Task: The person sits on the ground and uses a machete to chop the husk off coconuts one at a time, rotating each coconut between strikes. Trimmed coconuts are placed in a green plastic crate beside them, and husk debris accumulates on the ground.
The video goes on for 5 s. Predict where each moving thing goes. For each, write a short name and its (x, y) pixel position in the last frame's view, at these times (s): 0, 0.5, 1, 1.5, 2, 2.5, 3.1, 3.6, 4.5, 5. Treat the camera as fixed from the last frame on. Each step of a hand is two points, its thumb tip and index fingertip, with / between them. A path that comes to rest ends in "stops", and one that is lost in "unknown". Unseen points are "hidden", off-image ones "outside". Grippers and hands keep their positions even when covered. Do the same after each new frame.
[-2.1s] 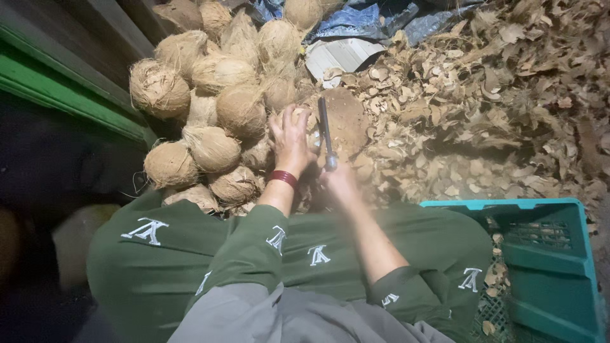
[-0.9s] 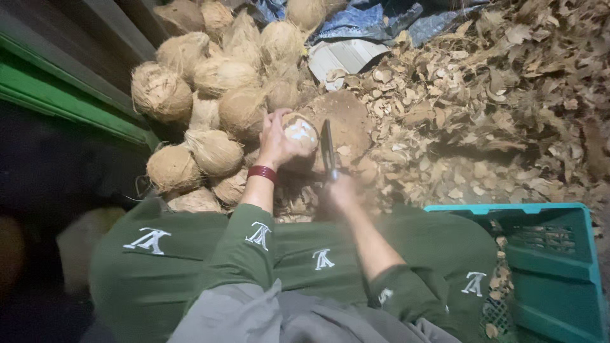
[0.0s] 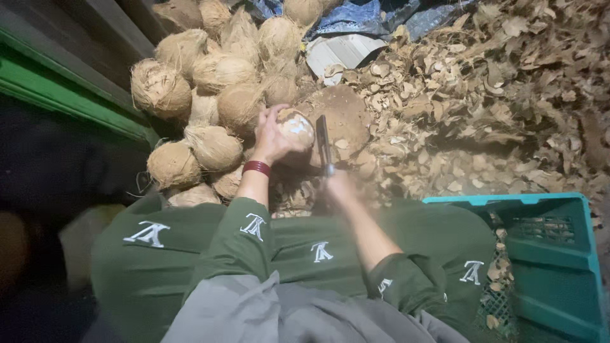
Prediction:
wooden-handled machete: (327, 157) (325, 136) (321, 139) (331, 130) (327, 138) (322, 135) (331, 146) (320, 147) (328, 143) (328, 143)
partly shelled coconut: (294, 131) (297, 131) (297, 130) (294, 128) (300, 131) (299, 131) (296, 129) (291, 130) (302, 119) (302, 116)
left hand: (301, 150)/(284, 109) (304, 145)/(290, 107) (297, 138)/(301, 106) (306, 145)/(286, 104) (306, 146)/(301, 107) (311, 147)/(304, 107) (309, 151)/(295, 107) (309, 145)/(294, 107) (316, 140)/(306, 97) (304, 110)/(304, 86)
right hand: (323, 181)/(320, 183) (323, 172)/(323, 164) (326, 171)/(326, 160) (324, 165)/(328, 159) (323, 171)/(322, 162) (324, 168)/(325, 153) (326, 174)/(328, 171) (321, 170)/(323, 167) (261, 235)/(254, 217) (284, 301)/(271, 271)

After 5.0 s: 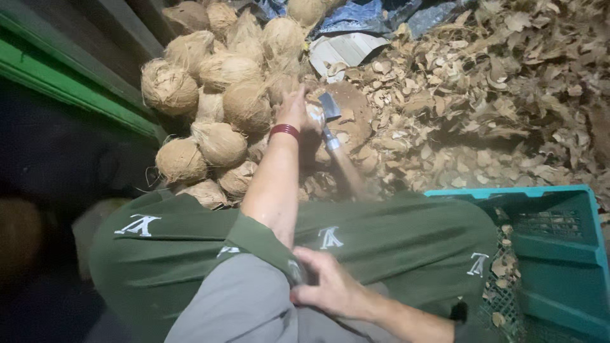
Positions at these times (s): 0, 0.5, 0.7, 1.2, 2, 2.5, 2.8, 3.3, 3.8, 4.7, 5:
wooden-handled machete: (331, 140) (331, 140) (328, 139) (337, 132) (307, 93) (305, 84) (305, 84) (306, 87) (324, 117) (335, 130) (337, 142)
partly shelled coconut: (305, 117) (305, 121) (304, 119) (299, 128) (299, 121) (299, 117) (299, 114) (299, 118) (303, 129) (307, 129) (309, 129)
left hand: (307, 111)/(306, 86) (317, 137)/(307, 97) (317, 143)/(303, 98) (313, 147)/(292, 106) (329, 131)/(326, 121) (381, 299)/(380, 268) (364, 316)/(344, 310) outside/(374, 339) (319, 147)/(293, 97) (314, 154)/(306, 106) (321, 157)/(314, 107)
right hand: (285, 302)/(273, 271) (313, 197)/(314, 202) (338, 161)/(337, 137) (335, 167)/(338, 144) (304, 118)/(312, 98) (304, 110)/(312, 95) (303, 109)/(312, 92) (303, 116)/(308, 100) (316, 148)/(325, 124) (338, 171)/(340, 150) (336, 169)/(335, 158)

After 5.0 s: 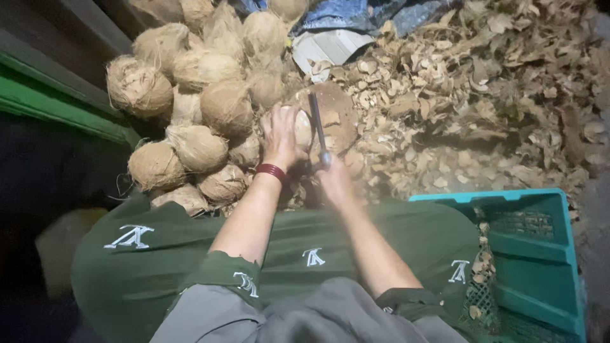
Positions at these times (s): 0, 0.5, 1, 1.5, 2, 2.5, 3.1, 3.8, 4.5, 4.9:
wooden-handled machete: (322, 143) (324, 155) (316, 153) (323, 153) (319, 149) (315, 154) (320, 146) (320, 149) (319, 147) (314, 145)
partly shelled coconut: (294, 129) (291, 129) (278, 131) (291, 130) (282, 130) (284, 132) (294, 130) (288, 131) stops
left hand: (306, 156)/(298, 106) (301, 157)/(292, 111) (299, 153)/(270, 102) (308, 150)/(292, 106) (295, 152)/(280, 103) (293, 147)/(283, 110) (309, 148)/(296, 108) (302, 148)/(291, 106) (301, 158)/(290, 112) (297, 157)/(283, 111)
right hand: (321, 170)/(320, 158) (323, 177)/(322, 175) (315, 177)/(315, 173) (316, 176)/(315, 165) (316, 173)/(312, 164) (313, 175)/(312, 163) (315, 169)/(315, 164) (316, 174)/(316, 172) (310, 172)/(313, 166) (418, 153)/(433, 155)

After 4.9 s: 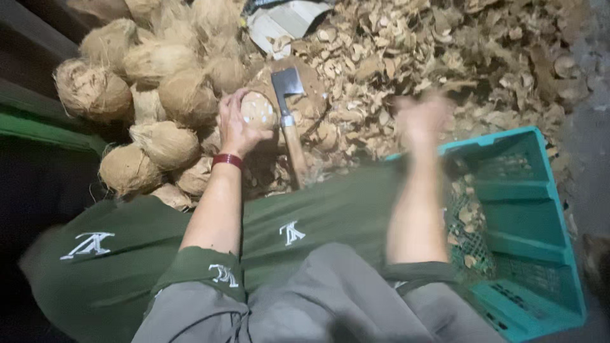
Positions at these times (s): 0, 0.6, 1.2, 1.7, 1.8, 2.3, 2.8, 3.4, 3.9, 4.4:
wooden-handled machete: (287, 120) (287, 120) (287, 120) (286, 118) (291, 113) (314, 86) (295, 104) (297, 102) (288, 106) (287, 109)
green plastic crate: (494, 232) (506, 232) (476, 168) stops
left hand: (271, 136)/(247, 91) (271, 138)/(247, 91) (274, 134)/(249, 89) (276, 132)/(248, 88) (273, 129)/(246, 87) (271, 137)/(244, 89) (274, 117)/(258, 84) (267, 125)/(259, 87) (268, 129)/(257, 87) (273, 136)/(257, 88)
right hand: (390, 111)/(405, 111) (487, 137)/(475, 134) (420, 166)/(419, 171) (287, 152)/(295, 119) (292, 146)/(298, 112) (309, 134)/(309, 128) (299, 149)/(298, 134) (300, 146)/(298, 129) (297, 149)/(295, 138) (297, 151)/(293, 138)

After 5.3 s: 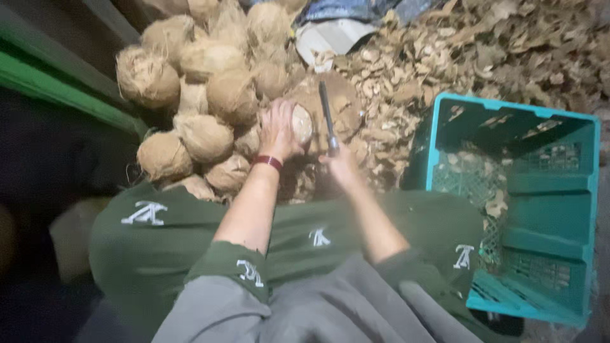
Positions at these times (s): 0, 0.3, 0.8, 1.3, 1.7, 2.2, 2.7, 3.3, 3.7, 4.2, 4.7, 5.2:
wooden-handled machete: (331, 131) (325, 137) (321, 143) (328, 144) (323, 143) (317, 135) (325, 144) (315, 122) (325, 141) (318, 142) (329, 124) (325, 136)
left hand: (300, 149)/(294, 102) (295, 143)/(297, 102) (298, 149)/(297, 108) (306, 144)/(281, 97) (315, 149)/(299, 104) (306, 142)/(290, 97) (308, 145)/(294, 104) (302, 142)/(286, 96) (307, 141)/(284, 98) (306, 141)/(292, 100) (304, 142)/(292, 103) (301, 137)/(285, 98)
right hand: (325, 161)/(328, 148) (323, 163)/(322, 157) (324, 166)/(321, 158) (325, 173)/(326, 170) (327, 166)/(327, 148) (316, 167)/(314, 154) (324, 175)/(325, 175) (323, 165)/(320, 155) (319, 172)/(318, 170) (317, 167)/(313, 161) (318, 169)/(321, 161) (319, 166)/(320, 160)

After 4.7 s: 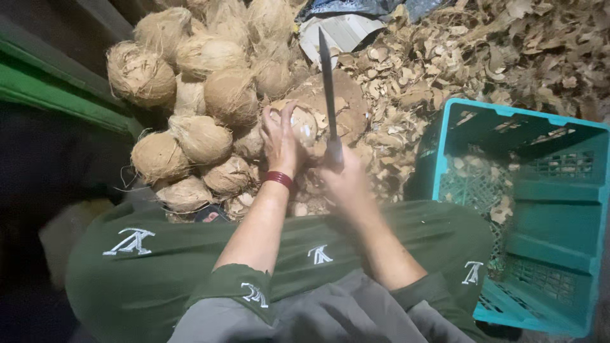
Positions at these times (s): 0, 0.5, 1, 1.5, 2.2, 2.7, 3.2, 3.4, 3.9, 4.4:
wooden-handled machete: (333, 124) (327, 136) (326, 143) (327, 138) (318, 129) (322, 128) (323, 146) (326, 117) (323, 140) (325, 149)
partly shelled coconut: (296, 127) (291, 123) (288, 120) (282, 117) (292, 118) stops
left hand: (305, 142)/(294, 102) (303, 137)/(287, 97) (305, 146)/(279, 93) (294, 128)/(272, 87) (305, 140)/(295, 91) (301, 146)/(292, 99) (304, 141)/(292, 92) (306, 137)/(295, 92) (304, 143)/(297, 99) (299, 146)/(294, 99)
right hand: (320, 171)/(323, 163) (320, 167)/(322, 161) (319, 169)/(319, 166) (318, 164)/(319, 156) (320, 158)/(319, 151) (310, 166)/(316, 159) (323, 168)/(319, 168) (322, 160)/(320, 154) (313, 171)/(317, 166) (314, 167)/(320, 165)

